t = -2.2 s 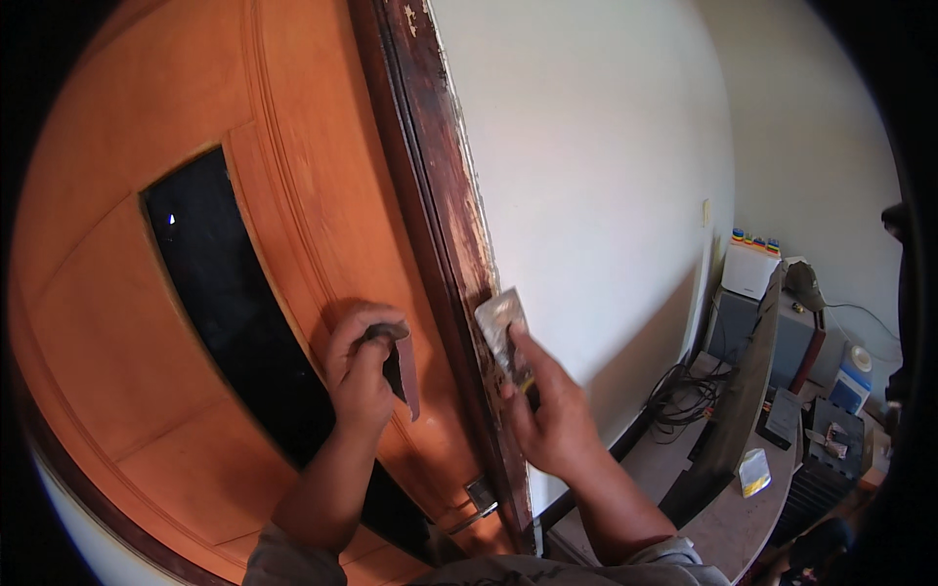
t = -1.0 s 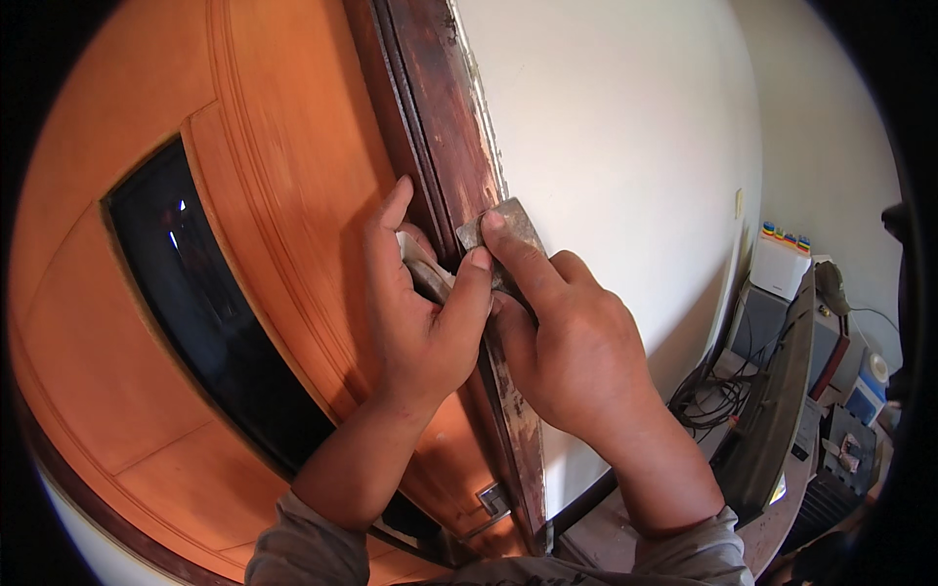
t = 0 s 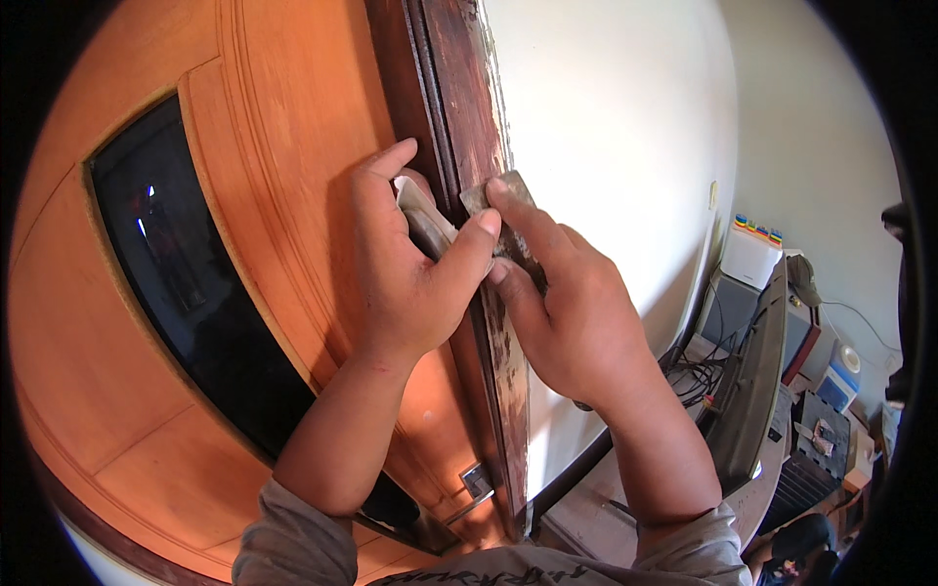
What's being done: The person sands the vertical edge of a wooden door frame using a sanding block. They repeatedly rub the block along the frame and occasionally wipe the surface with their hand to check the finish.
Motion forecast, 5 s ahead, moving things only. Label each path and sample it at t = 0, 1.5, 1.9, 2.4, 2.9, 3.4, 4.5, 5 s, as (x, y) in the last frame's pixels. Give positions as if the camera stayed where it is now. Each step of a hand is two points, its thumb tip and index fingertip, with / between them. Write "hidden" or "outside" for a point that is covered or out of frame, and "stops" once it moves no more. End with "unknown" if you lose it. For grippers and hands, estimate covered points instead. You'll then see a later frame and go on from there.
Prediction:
metal putty knife with black and yellow handle: (513, 243) (514, 246) (513, 232) (521, 223) (528, 200) (537, 184) (547, 221) (521, 301)
folded piece of sandpaper: (425, 223) (430, 233) (430, 224) (431, 217) (428, 203) (431, 197) (426, 238) (423, 342)
left hand: (475, 221)/(420, 145) (471, 234)/(417, 143) (467, 218)/(420, 142) (460, 206)/(422, 144) (473, 185)/(427, 137) (474, 162)/(422, 135) (464, 211)/(428, 167) (443, 236)/(462, 244)
right hand: (499, 269)/(499, 190) (510, 274)/(505, 199) (525, 263)/(515, 195) (527, 244)/(513, 181) (523, 221)/(511, 164) (520, 204)/(510, 146) (521, 241)/(521, 168) (496, 329)/(516, 244)

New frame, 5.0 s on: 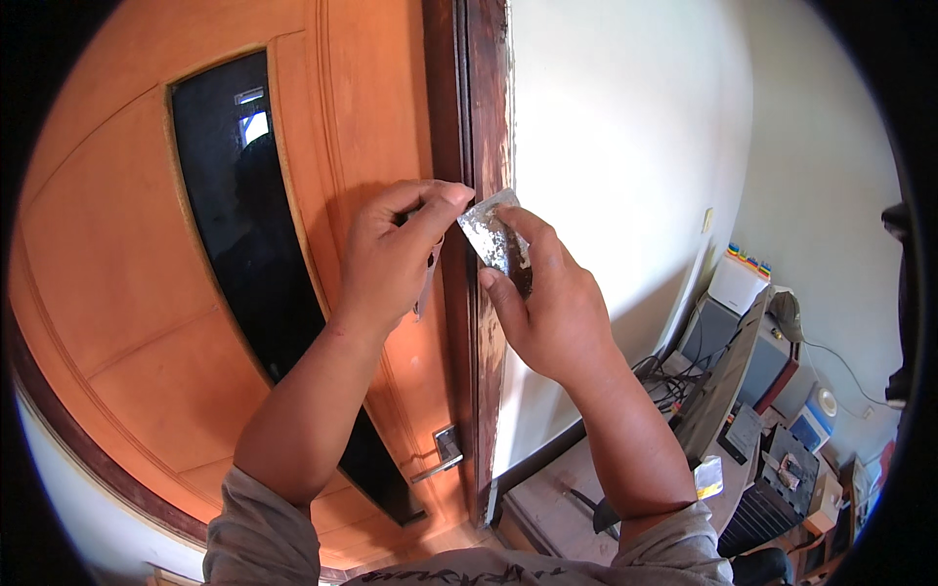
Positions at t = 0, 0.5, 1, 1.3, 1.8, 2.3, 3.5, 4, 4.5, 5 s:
metal putty knife with black and yellow handle: (507, 256) (505, 269) (502, 223) (498, 163) (525, 176) (529, 157) (540, 126) (540, 117) (539, 106) (536, 90)
folded piece of sandpaper: (427, 275) (413, 257) (433, 272) (433, 266) (442, 169) (448, 150) (448, 125) (451, 115) (451, 107) (449, 93)
left hand: (455, 195)/(468, 206) (451, 247)/(450, 254) (462, 265)/(453, 273) (462, 255)/(453, 269) (487, 162)/(439, 116) (489, 132)/(440, 93) (486, 108)/(440, 82) (492, 102)/(440, 81) (492, 98)/(441, 85) (490, 77)/(441, 76)
right hand: (485, 276)/(509, 212) (492, 295)/(513, 232) (488, 231)/(506, 181) (483, 173)/(501, 135) (504, 177)/(518, 148) (511, 161)/(522, 134) (509, 131)/(527, 99) (511, 122)/(525, 91) (510, 112)/(525, 83) (509, 96)/(525, 75)

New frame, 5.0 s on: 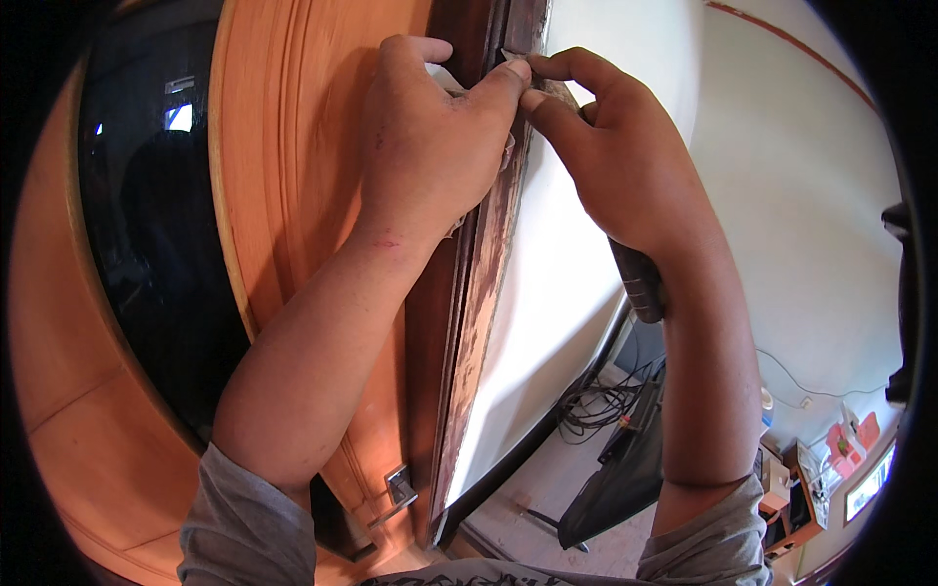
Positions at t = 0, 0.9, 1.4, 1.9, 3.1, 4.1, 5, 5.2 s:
metal putty knife with black and yellow handle: (563, 100) (601, 129) (522, 220) (529, 224) (580, 293) (523, 159) (539, 98) (550, 85)
folded piece of sandpaper: (447, 84) (436, 152) (425, 230) (387, 228) (447, 41) (416, 141) (427, 96) (434, 78)
left hand: (513, 73)/(435, 62) (477, 53)/(468, 71) (495, 128)/(495, 147) (454, 168)/(449, 195) (482, 38)/(459, 39) (490, 113)/(413, 48) (504, 58)/(429, 42) (515, 41)/(439, 22)
right hand: (537, 101)/(544, 80) (557, 74)/(552, 71) (496, 241)/(517, 157) (507, 245)/(531, 167) (551, 307)/(573, 239) (506, 170)/(519, 115) (523, 94)/(525, 67) (531, 77)/(527, 56)

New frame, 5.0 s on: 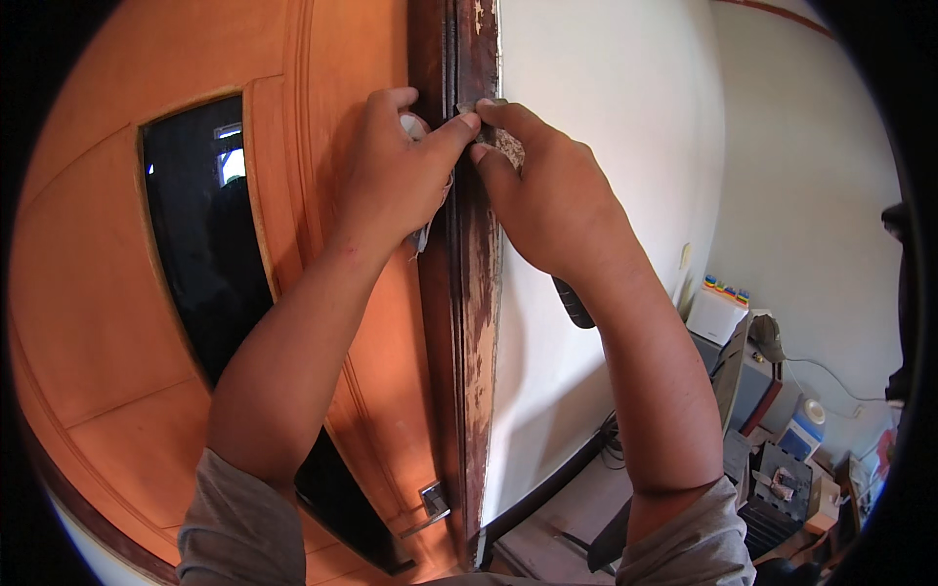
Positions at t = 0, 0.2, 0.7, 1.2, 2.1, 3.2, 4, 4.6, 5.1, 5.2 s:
metal putty knife with black and yellow handle: (507, 149) (513, 137) (520, 110) (520, 92) (518, 212) (464, 194) (557, 224) (542, 247) (483, 205) (482, 207)
folded piece of sandpaper: (421, 161) (422, 146) (427, 177) (434, 167) (414, 250) (438, 287) (424, 285) (398, 253) (437, 285) (438, 289)
left hand: (472, 120)/(419, 110) (475, 104)/(423, 92) (476, 87)/(413, 61) (475, 79)/(413, 56) (464, 143)/(467, 159) (474, 280)/(425, 192) (456, 274)/(431, 206) (441, 246)/(419, 198) (465, 285)/(426, 198) (465, 284)/(428, 199)
right hand: (488, 152)/(495, 122) (490, 136)/(494, 112) (494, 115)/(494, 95) (491, 97)/(495, 75) (500, 230)/(503, 159) (446, 205)/(479, 156) (507, 157)/(515, 140) (517, 254)/(532, 213) (466, 223)/(501, 185) (463, 221)/(500, 183)

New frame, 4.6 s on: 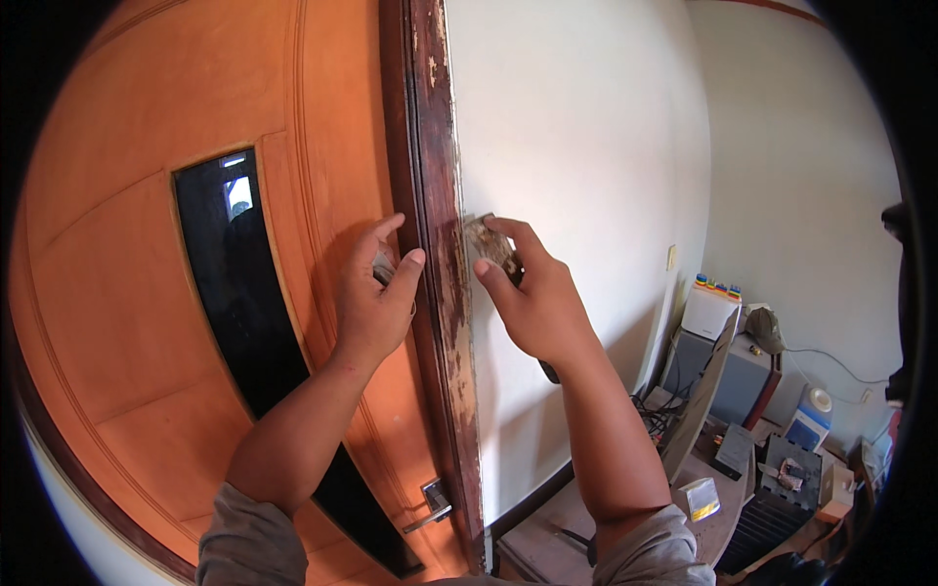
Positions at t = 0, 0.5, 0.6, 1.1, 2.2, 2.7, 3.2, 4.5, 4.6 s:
metal putty knife with black and yellow handle: (501, 256) (453, 226) (452, 228) (458, 209) (475, 129) (494, 427) (526, 491) (528, 581) (528, 582)
folded piece of sandpaper: (387, 270) (420, 294) (421, 297) (423, 305) (426, 301) (395, 386) (411, 433) (355, 288) (355, 280)
left hand: (420, 262)/(402, 224) (444, 294)/(407, 223) (444, 292)/(408, 224) (447, 291)/(412, 226) (447, 288)/(414, 230) (433, 375)/(449, 355) (447, 429)/(436, 430) (428, 242)/(383, 256) (430, 221)/(383, 236)
right hand: (479, 264)/(494, 229) (438, 241)/(468, 208) (435, 240)/(467, 206) (438, 218)/(467, 193) (439, 122)/(467, 118) (480, 417)/(451, 380) (526, 468)/(479, 447) (493, 559)/(474, 544) (492, 561)/(472, 546)

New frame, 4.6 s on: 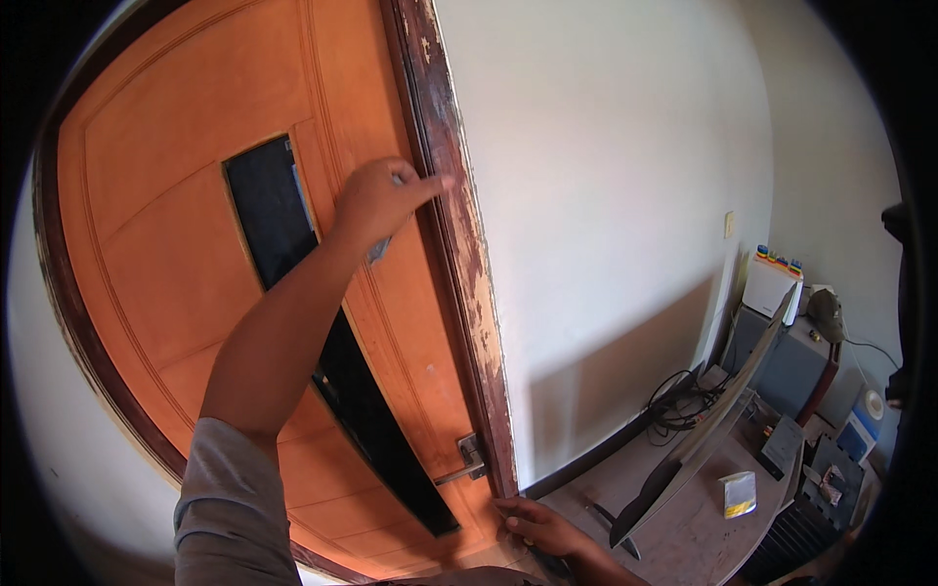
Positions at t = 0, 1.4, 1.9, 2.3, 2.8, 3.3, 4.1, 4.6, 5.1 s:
metal putty knife with black and yellow handle: (536, 549) (535, 551) (524, 545) (518, 536) (517, 525) (517, 525) (493, 350) (469, 307) (475, 313)
folded piece of sandpaper: (384, 237) (423, 229) (422, 203) (416, 160) (415, 172) (433, 205) (456, 319) (422, 306) hidden
left hand: (448, 182)/(409, 199) (456, 220)/(423, 204) (461, 210)/(424, 176) (458, 167)/(421, 142) (440, 100)/(417, 111) (445, 150)/(421, 157) (481, 299)/(489, 300) (456, 273)/(468, 282) (460, 295)/(472, 294)
right hand: (505, 520)/(492, 504) (502, 518)/(495, 503) (498, 513)/(495, 500) (499, 509)/(497, 496) (499, 502)/(496, 489) (500, 497)/(497, 486) (495, 351)/(516, 310) (440, 160)/(469, 105) (433, 173)/(470, 112)

